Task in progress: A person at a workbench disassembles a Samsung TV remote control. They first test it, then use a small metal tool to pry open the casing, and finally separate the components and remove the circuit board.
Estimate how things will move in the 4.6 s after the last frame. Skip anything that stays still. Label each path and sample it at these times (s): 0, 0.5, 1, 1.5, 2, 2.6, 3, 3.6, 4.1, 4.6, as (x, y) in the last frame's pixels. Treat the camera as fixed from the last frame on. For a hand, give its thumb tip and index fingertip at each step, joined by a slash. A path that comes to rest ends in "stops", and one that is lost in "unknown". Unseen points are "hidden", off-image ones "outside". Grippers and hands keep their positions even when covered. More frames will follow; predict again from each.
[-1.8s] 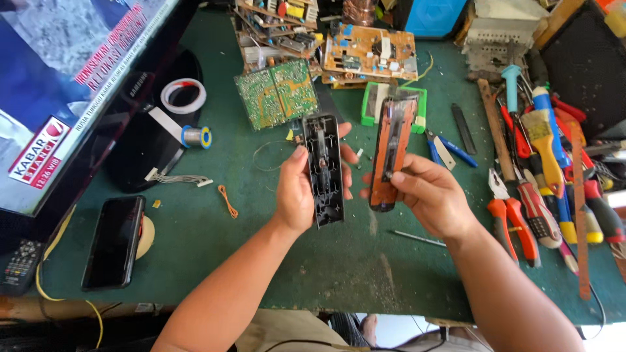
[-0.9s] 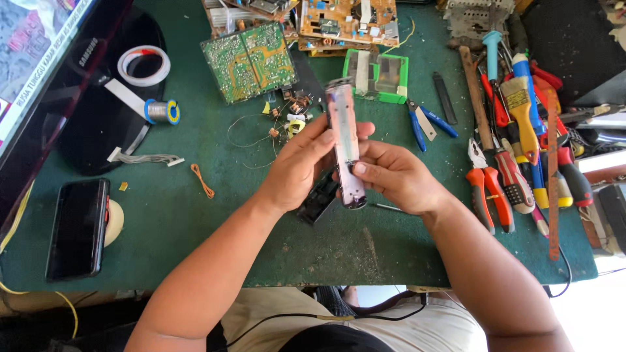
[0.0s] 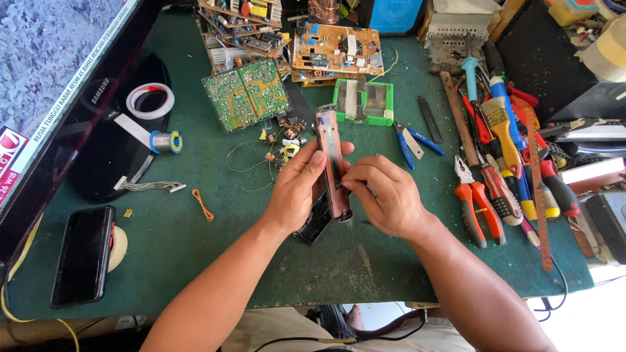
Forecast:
black remote front casing with keypad: (333, 163) (320, 154) (318, 153) (315, 156) (337, 179) (325, 166) (322, 169) (337, 190) (341, 193) (344, 193)
long brown and green remote circuit board: (333, 163) (320, 154) (318, 153) (315, 156) (337, 179) (325, 166) (322, 169) (337, 190) (341, 193) (344, 193)
thin metal pry tool: (386, 224) (386, 224) (386, 224) (386, 224) (386, 224) (398, 231) (381, 173) (408, 158) (403, 176) (393, 186)
left hand: (323, 159)/(335, 137) (310, 157)/(319, 129) (312, 161)/(313, 126) (307, 159)/(316, 132) (325, 168)/(350, 156) (313, 155)/(332, 140) (307, 151)/(331, 138) (320, 161)/(359, 180) (329, 173)/(362, 172) (336, 177)/(359, 198)
right hand: (347, 182)/(347, 182) (339, 191)/(342, 190) (334, 202)/(335, 199) (333, 204)/(339, 202) (376, 159)/(374, 155) (393, 242)/(395, 234) (379, 175)/(379, 151) (384, 163)/(387, 152) (375, 173)/(393, 175) (371, 174)/(380, 186)

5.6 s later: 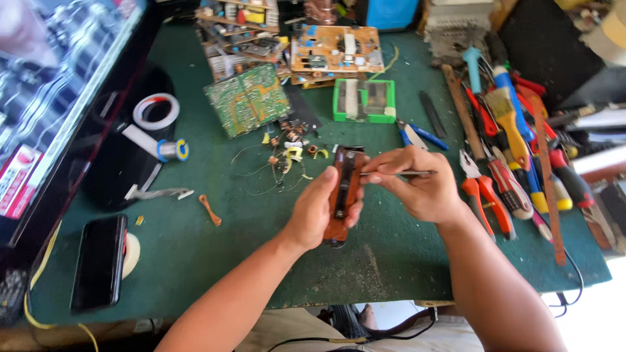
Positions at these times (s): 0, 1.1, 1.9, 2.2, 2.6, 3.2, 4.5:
black remote front casing with keypad: (343, 197) (344, 192) (346, 203) (343, 207) (360, 231) (361, 238) (361, 238)
long brown and green remote circuit board: (343, 197) (346, 191) (351, 209) (352, 214) (391, 160) (325, 150) (326, 154)
thin metal pry tool: (399, 173) (401, 158) (398, 173) (400, 171) (462, 140) (383, 222) (385, 193)
left hand: (333, 170)/(363, 186) (336, 178)/(360, 191) (339, 175)/(350, 159) (337, 166)/(344, 158) (350, 184)/(358, 179) (315, 153)/(319, 142) (313, 167)/(319, 155)
right hand: (365, 186)/(380, 179) (376, 165)/(372, 158) (360, 180)/(365, 180) (360, 184)/(365, 182) (430, 134)/(433, 138) (342, 212)/(344, 210) (346, 208)/(347, 206)

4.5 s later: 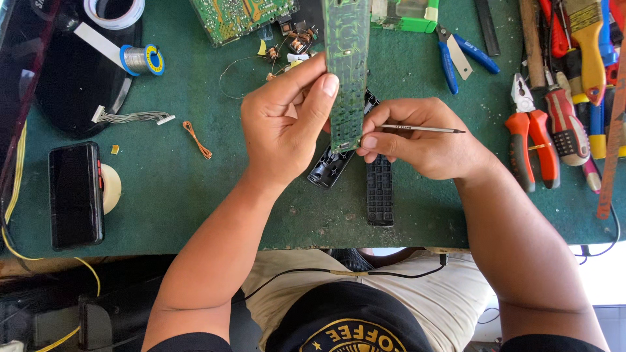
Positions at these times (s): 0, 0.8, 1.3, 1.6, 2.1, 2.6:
long brown and green remote circuit board: (347, 70) (356, 74) (357, 76) (339, 96) (370, 95) (371, 100)
thin metal pry tool: (421, 128) (418, 131) (416, 131) (441, 124) (497, 87) (498, 89)
left hand: (330, 88)/(338, 71) (336, 99)/(338, 73) (337, 101)/(339, 78) (298, 73)/(298, 55) (319, 121)/(289, 81) (318, 129)/(285, 92)
right hand: (366, 145)/(366, 143) (364, 149)/(366, 150) (365, 148)/(369, 150) (390, 140)/(391, 143) (444, 93)/(433, 96) (443, 95)/(431, 98)

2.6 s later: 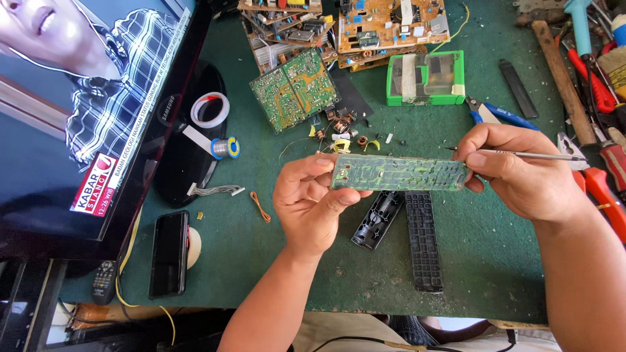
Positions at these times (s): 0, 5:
long brown and green remote circuit board: (400, 173) (373, 185)
left hand: (353, 202)/(325, 175) (342, 169)/(356, 192)
right hand: (473, 163)/(463, 165) (479, 135)/(469, 124)

